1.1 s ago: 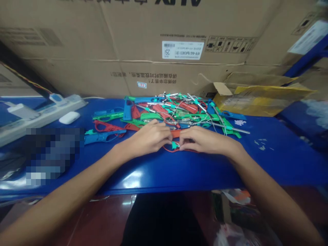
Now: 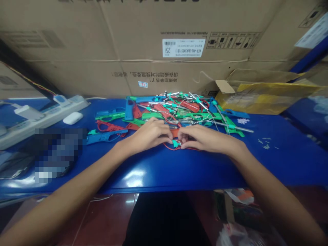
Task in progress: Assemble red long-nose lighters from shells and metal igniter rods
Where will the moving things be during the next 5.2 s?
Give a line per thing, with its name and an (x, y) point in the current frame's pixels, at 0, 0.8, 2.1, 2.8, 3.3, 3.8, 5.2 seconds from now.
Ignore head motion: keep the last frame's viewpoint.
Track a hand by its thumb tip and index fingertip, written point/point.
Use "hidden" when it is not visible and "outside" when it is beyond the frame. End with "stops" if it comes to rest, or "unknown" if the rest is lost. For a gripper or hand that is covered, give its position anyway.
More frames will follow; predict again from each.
left hand: (173, 142)/(172, 142) (171, 139)/(171, 141) (161, 140)/(158, 141) (160, 139)/(158, 140) (170, 140)/(168, 140) (173, 139)/(171, 140) (172, 141)/(169, 138)
right hand: (181, 146)/(181, 146) (181, 146)/(172, 145) (182, 143)/(170, 145) (181, 144)/(169, 145) (181, 145)/(171, 142) (181, 144)/(180, 144) (180, 144)/(174, 141)

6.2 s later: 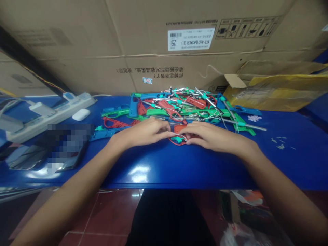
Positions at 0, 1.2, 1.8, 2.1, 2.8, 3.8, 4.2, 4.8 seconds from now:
left hand: (173, 135)/(170, 136) (172, 126)/(171, 126) (176, 137)/(173, 137) (176, 135)/(174, 135) (178, 135)/(175, 135) stops
right hand: (185, 141)/(178, 139) (185, 141)/(182, 140) (187, 141)/(189, 141) (186, 141)/(189, 141) (186, 141)/(187, 140) (186, 140)/(189, 140) (187, 140)/(190, 141) (187, 140)/(189, 138)

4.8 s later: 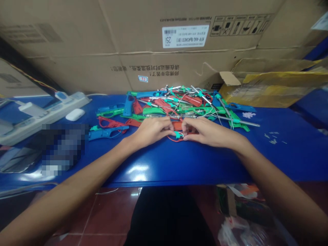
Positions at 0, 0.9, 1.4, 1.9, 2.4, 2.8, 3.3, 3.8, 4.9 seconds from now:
metal igniter rod with wire: hidden hidden hidden hidden (163, 133) (164, 134) (162, 133) (151, 137) (156, 137)
left hand: (176, 134)/(171, 132) (177, 134)/(172, 134) (176, 132)/(175, 133) (174, 132)/(174, 133) (163, 133)/(163, 133) (164, 134)/(165, 136) (162, 133)/(160, 137) (156, 139)/(157, 139) (168, 124)/(168, 123)
right hand: (183, 137)/(185, 135) (183, 138)/(185, 136) (182, 138)/(180, 136) (183, 139)/(175, 138) (184, 140)/(177, 141) (184, 140)/(177, 142) (183, 142)/(172, 134) (181, 134)/(175, 127) (228, 88)/(232, 93)

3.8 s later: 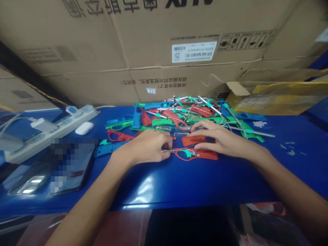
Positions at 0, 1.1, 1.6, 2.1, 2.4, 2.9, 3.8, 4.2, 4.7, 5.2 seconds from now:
small metal igniter part with thin wire: hidden (180, 128) (187, 127) (189, 128) (190, 128) (188, 126) (189, 125) (188, 123) (184, 127) (184, 142)
tiny white plastic sleeve: hidden hidden hidden hidden (263, 123) (262, 115) (193, 121) (197, 116) (196, 126) hidden
left hand: (168, 152)/(169, 151) (179, 135)/(179, 133) (183, 129)/(182, 128) (187, 130)/(184, 129) (188, 131)/(186, 129) (188, 128)/(186, 127) (188, 127)/(188, 125) (188, 126)/(185, 125) (180, 128)/(181, 129) (187, 143)/(184, 144)
right hand: (195, 147)/(188, 139) (241, 98)/(243, 102) (258, 123)/(262, 123) (255, 124)/(263, 126) (257, 124)/(263, 126) (254, 115)/(259, 118) (193, 122)/(192, 120) (201, 116)/(199, 114) (201, 127)/(196, 130) (196, 134)/(190, 136)

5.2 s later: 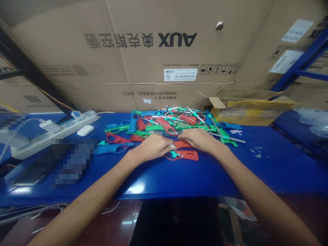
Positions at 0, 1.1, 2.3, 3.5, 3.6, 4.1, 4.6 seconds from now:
small metal igniter part with thin wire: (172, 146) (175, 134) (174, 131) (174, 131) (174, 130) (175, 127) (175, 128)
left hand: (174, 146)/(172, 148) (176, 140)/(174, 137) (175, 135)/(175, 128) (175, 135)/(174, 126) (175, 135)/(174, 128) (172, 131)/(178, 121) (172, 131)/(177, 123)
right hand: (183, 139)/(178, 141) (179, 135)/(179, 136) (176, 131)/(177, 133) stops

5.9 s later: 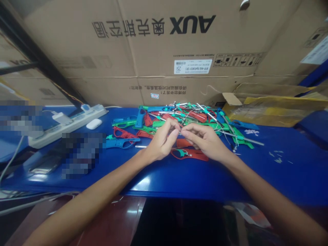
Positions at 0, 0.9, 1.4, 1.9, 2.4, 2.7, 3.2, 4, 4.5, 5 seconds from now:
small metal igniter part with thin wire: (180, 130) (181, 125) (182, 126) (181, 125) (180, 124) (182, 124) (183, 126) (185, 127) (185, 127) (183, 123)
left hand: (178, 131)/(179, 133) (174, 123)/(175, 125) (181, 126)/(185, 122) (179, 125)/(180, 121) (180, 127)/(181, 123) (181, 128)/(182, 125) (182, 130)/(185, 127) (181, 128)/(187, 128) (181, 129)/(188, 129) (181, 127)/(184, 122)
right hand: (182, 133)/(181, 136) (191, 117)/(193, 126) (190, 122)/(190, 121) (185, 127)/(179, 125) (185, 126)/(182, 123) (185, 126)/(185, 126) (186, 125)/(186, 131) (187, 127)/(188, 133) (187, 128)/(188, 132) (191, 120)/(185, 121)

